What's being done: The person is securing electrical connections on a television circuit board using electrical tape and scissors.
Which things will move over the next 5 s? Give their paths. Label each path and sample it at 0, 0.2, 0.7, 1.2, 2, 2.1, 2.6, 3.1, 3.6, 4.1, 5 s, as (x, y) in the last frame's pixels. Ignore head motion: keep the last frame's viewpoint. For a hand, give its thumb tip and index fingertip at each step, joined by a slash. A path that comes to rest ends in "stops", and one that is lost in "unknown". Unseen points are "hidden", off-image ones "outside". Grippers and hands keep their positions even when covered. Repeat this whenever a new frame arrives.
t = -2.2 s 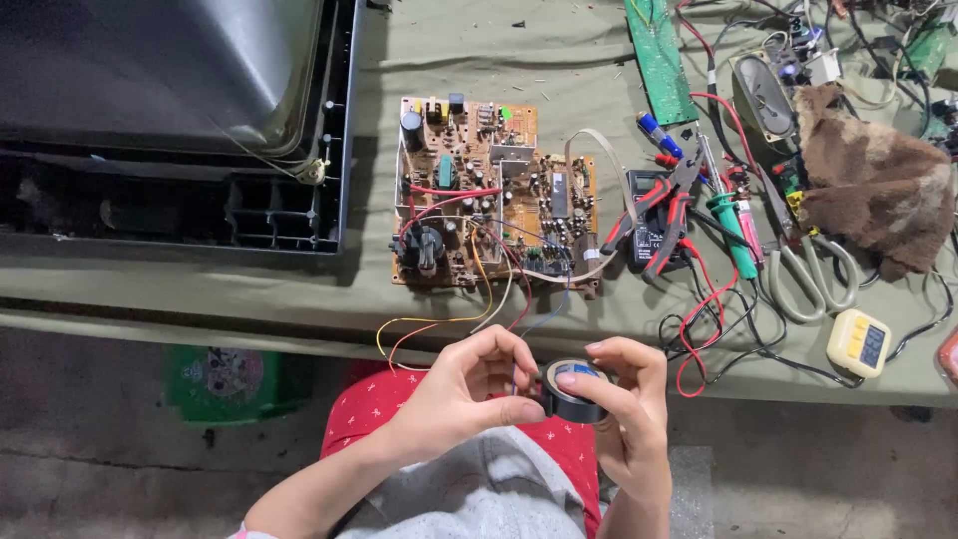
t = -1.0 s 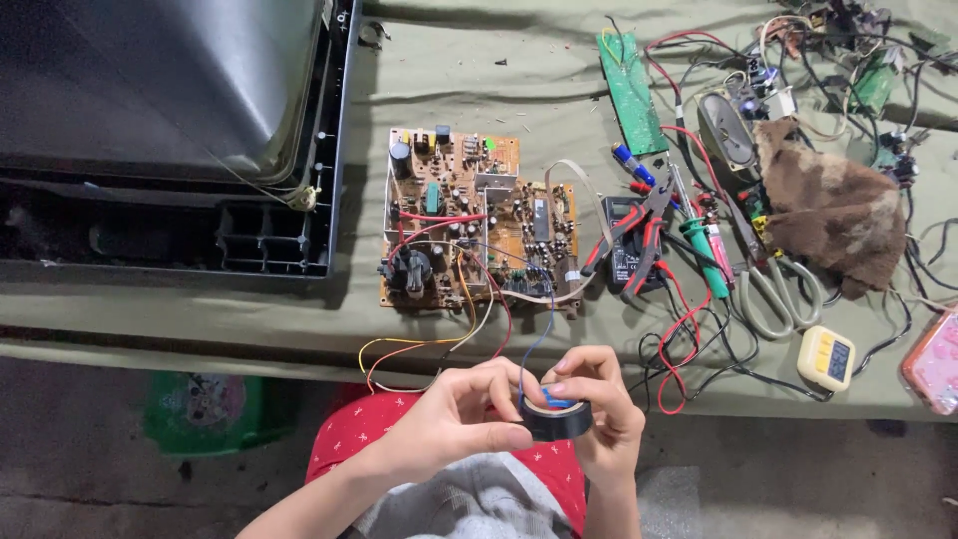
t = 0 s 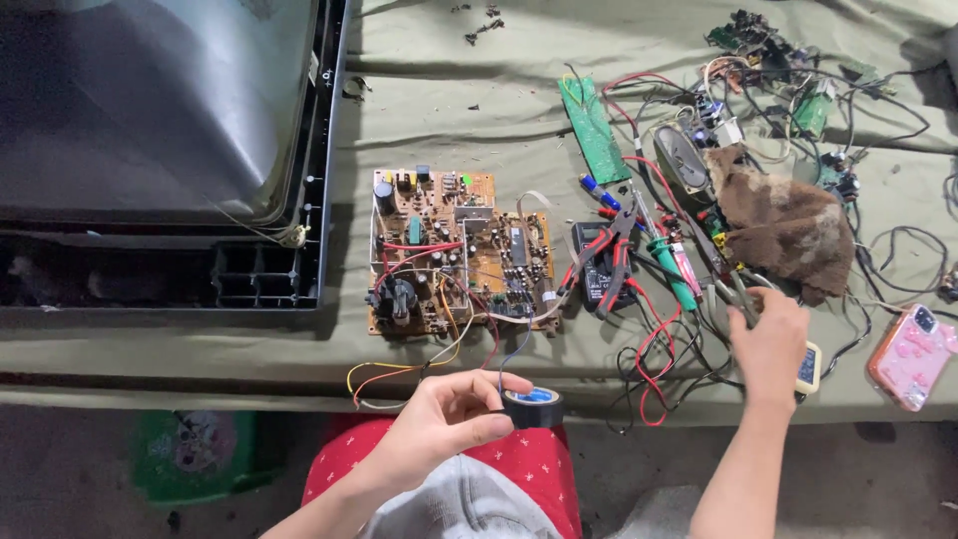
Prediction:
black electrical tape roll: (531, 406) (528, 408) (539, 347) (519, 340) (509, 355) (508, 356) (491, 360) (495, 357) (482, 367) (490, 375) (503, 366)
grey-handled scissors: (737, 292) (735, 288) (691, 420) (561, 451) (551, 458) (550, 458) (552, 461) (543, 458) (553, 465) (541, 464) (538, 460)
spliced red and blue wire: (500, 385) (499, 383) (497, 335) (487, 334) (476, 357) (474, 357) (462, 359) (468, 361) (454, 364) (465, 367) (472, 369)
left hand: (512, 423)/(489, 425) (506, 422)/(487, 422) (510, 362)/(496, 371) (492, 359)/(481, 369) (489, 391)/(462, 399) (486, 391)/(459, 398) (476, 396)/(449, 401) (479, 397)/(447, 405) (467, 403)/(436, 409) (471, 409)/(449, 414) (480, 416)/(450, 424)
right hand: (733, 308)/(751, 294) (741, 323)/(756, 311) (648, 437)/(661, 443) (568, 469)/(552, 495) (650, 523)/(582, 494) (647, 523)/(580, 488) (622, 500)/(569, 517) (640, 514)/(573, 481) (647, 511)/(573, 522) (527, 478)/(556, 510) (536, 465)/(535, 489)

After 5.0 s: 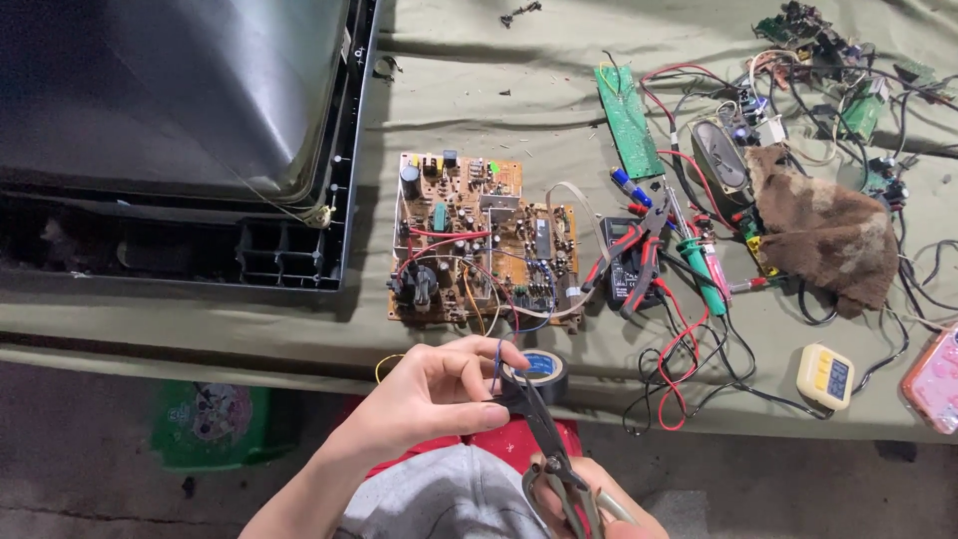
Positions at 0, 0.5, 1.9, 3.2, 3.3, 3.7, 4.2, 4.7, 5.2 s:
black electrical tape roll: (537, 373) (519, 369) (685, 301) (667, 275) stops
grey-handled scissors: (557, 464) (636, 452) (706, 300) stops
spliced red and blue wire: (497, 368) (480, 364) (517, 407) (496, 405) (500, 406) (511, 414) (524, 409) stops
short strip of black tape: hidden (492, 399) (528, 437) (548, 419) (540, 421) (518, 419) (530, 411) hidden hidden
left hand: (504, 418)/(472, 424) (488, 414)/(462, 417) (524, 445)/(537, 398) (499, 424)/(525, 352) (498, 426)/(528, 357) (488, 427)/(537, 374) (493, 427)/(541, 379) stops
right hand: (552, 467)/(549, 490) (690, 496)/(617, 480) (677, 320)/(692, 302) (560, 419)/(553, 421) (548, 420)/(546, 422) (521, 419)/(532, 428) (519, 416)/(523, 414) (521, 407)/(524, 397) (520, 406)/(545, 354)

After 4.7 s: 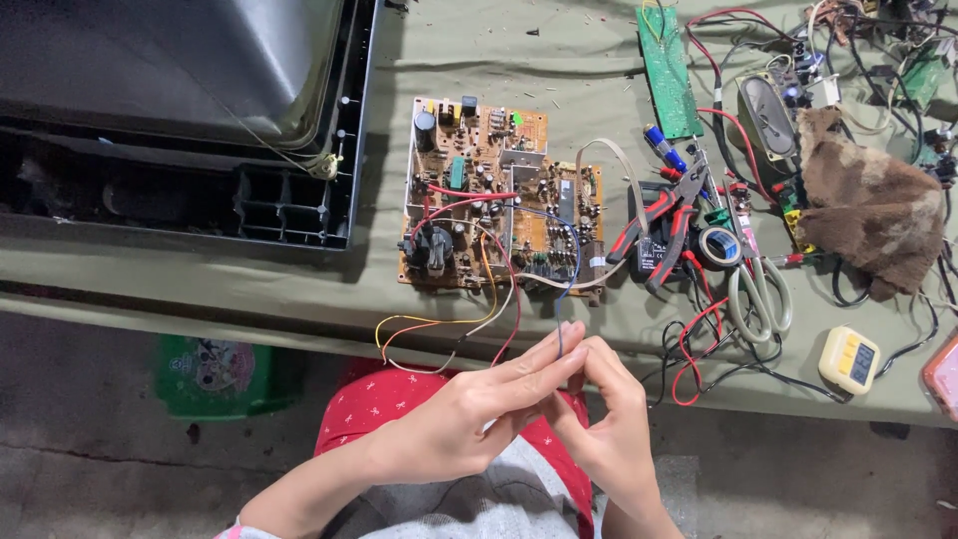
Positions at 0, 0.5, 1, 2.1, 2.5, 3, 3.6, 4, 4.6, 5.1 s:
spliced red and blue wire: (557, 383) (555, 381) (551, 368) (552, 369) (546, 384) (542, 393) (546, 397) (542, 393) (546, 396) (550, 408)
short strip of black tape: hidden hidden hidden (552, 368) (540, 390) (535, 389) (533, 390) (532, 390) (537, 395) (536, 399)
left hand: (517, 404)/(579, 360) (520, 404)/(580, 352) (521, 387)/(569, 336) (544, 383)/(534, 307) (536, 388)/(530, 314) (534, 389)/(511, 340) (535, 398)/(507, 350) (528, 419)/(510, 301) (534, 403)/(519, 310) (531, 417)/(512, 399)
right hand: (545, 383)/(549, 372) (545, 382)/(574, 327) (546, 369)/(557, 365) (548, 378)/(550, 385) (584, 378)/(573, 355) (586, 385)/(555, 389) (555, 399)/(557, 394) (555, 394)/(558, 392) (557, 398)/(561, 396) (564, 407)/(562, 401)

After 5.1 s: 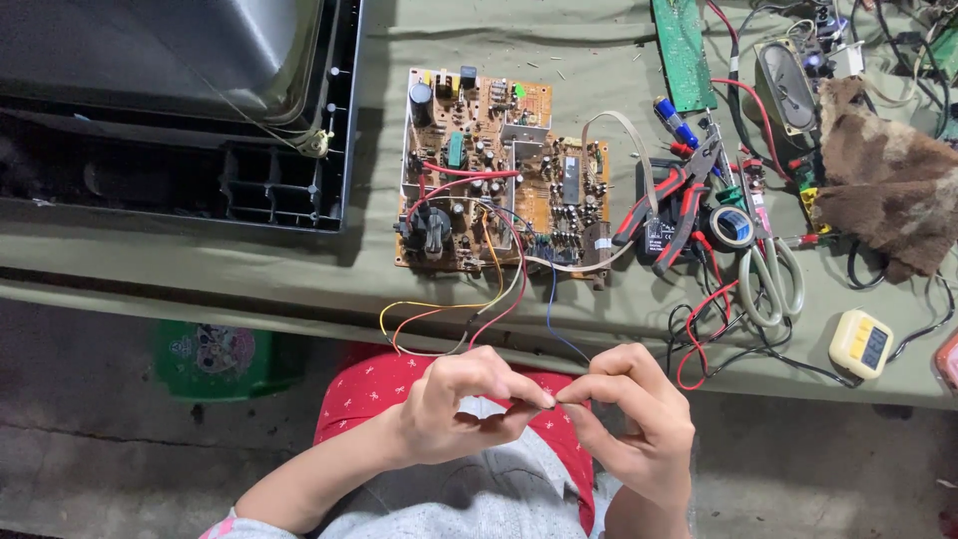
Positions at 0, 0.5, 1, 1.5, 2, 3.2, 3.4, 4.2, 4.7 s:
spliced red and blue wire: (552, 401) (548, 398) (544, 399) (533, 405) (532, 403) (526, 398) (527, 395) (534, 388) (534, 396)
short strip of black tape: (538, 391) (536, 395) (535, 399) (519, 406) (513, 418) (522, 399) (514, 381) (520, 374) (525, 382)
left hand: (532, 409)/(512, 393) (504, 457)/(481, 457) (514, 363)/(538, 378) (530, 402)/(531, 413) (526, 408)/(522, 409) (502, 411)/(515, 389) (496, 407)/(511, 389) (524, 402)/(494, 318) (521, 388)/(520, 306)
right hand: (567, 400)/(565, 393) (562, 400)/(559, 395) (570, 394)/(565, 391) (553, 397)/(546, 395) (546, 400)/(545, 391) (539, 400)/(540, 396) (534, 403)/(539, 396) (545, 393)/(550, 397) (545, 399)/(549, 398)

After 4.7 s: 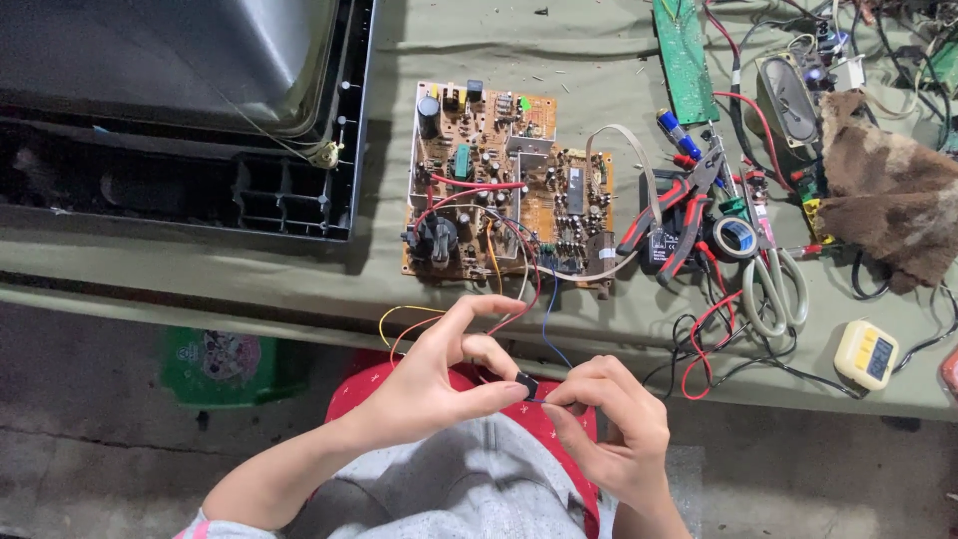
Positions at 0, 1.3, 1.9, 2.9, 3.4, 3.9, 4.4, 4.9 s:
short strip of black tape: (527, 386) (536, 412) (535, 395) (511, 404) (518, 410) (531, 402) (526, 394) (527, 389)
left hand: (523, 391)/(522, 312) (508, 450)/(497, 453) (495, 351)/(526, 364) (519, 404)/(511, 423) (527, 399)/(505, 401) (525, 411)/(516, 392) (500, 411)/(516, 393) (536, 397)/(526, 315)

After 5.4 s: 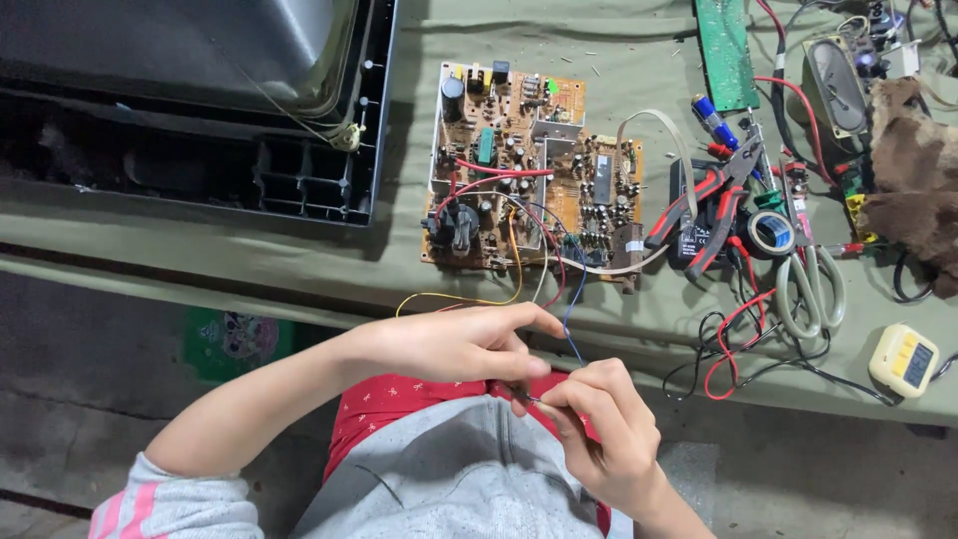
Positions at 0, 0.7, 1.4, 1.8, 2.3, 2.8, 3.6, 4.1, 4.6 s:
spliced red and blue wire: (533, 398) (550, 391) (547, 387) (554, 391) (562, 399) (561, 398) (571, 380) (562, 373) (568, 386)
short strip of black tape: (524, 395) (544, 389) (544, 384) (553, 391) (554, 395) (555, 399) (556, 383) (557, 373) (563, 386)
left hand: (544, 372)/(568, 345) (547, 374)/(552, 318) (546, 372)/(538, 319) (547, 393)/(523, 339) (512, 443)/(492, 436) (537, 366)/(551, 354) (567, 411)/(566, 426) (538, 378)/(555, 322) (544, 383)/(553, 360)
right hand: (550, 404)/(552, 397) (562, 394)/(565, 400) (559, 402)/(562, 394) (561, 393)/(569, 400) (571, 392)/(576, 409) (582, 396)/(584, 402) (580, 378)/(582, 392) (584, 372)/(579, 378) (587, 391)/(581, 377)

